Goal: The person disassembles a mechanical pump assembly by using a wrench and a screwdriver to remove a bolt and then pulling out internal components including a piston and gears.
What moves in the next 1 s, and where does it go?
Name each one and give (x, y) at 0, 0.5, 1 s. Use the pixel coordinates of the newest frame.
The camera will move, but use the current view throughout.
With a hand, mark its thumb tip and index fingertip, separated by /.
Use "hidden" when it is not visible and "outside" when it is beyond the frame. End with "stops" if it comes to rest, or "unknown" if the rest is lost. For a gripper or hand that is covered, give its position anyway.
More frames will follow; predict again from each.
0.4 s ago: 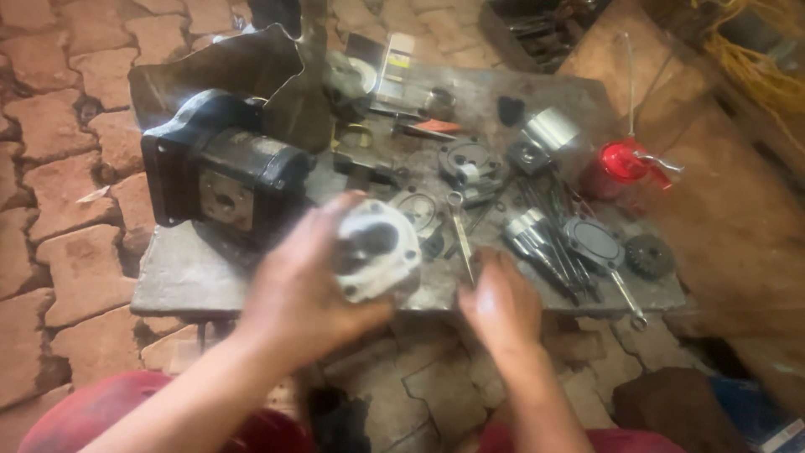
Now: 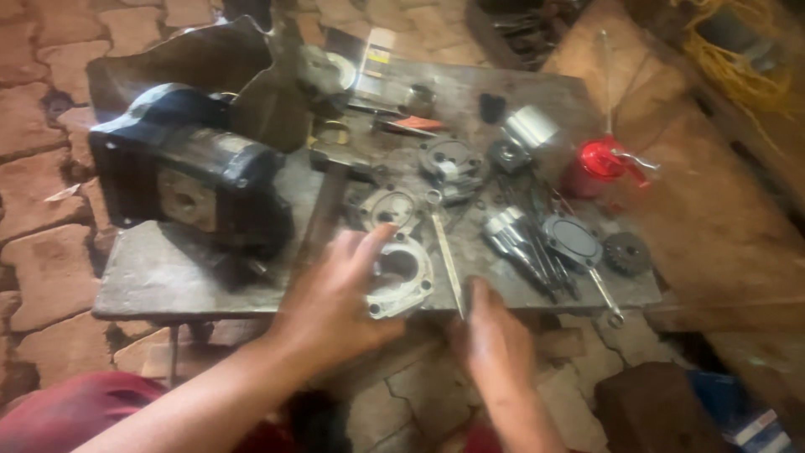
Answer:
long silver combination wrench: (448, 259) (523, 250) (609, 261)
right hand: (456, 323)/(475, 279) (536, 300)/(549, 281) (616, 299)/(628, 285)

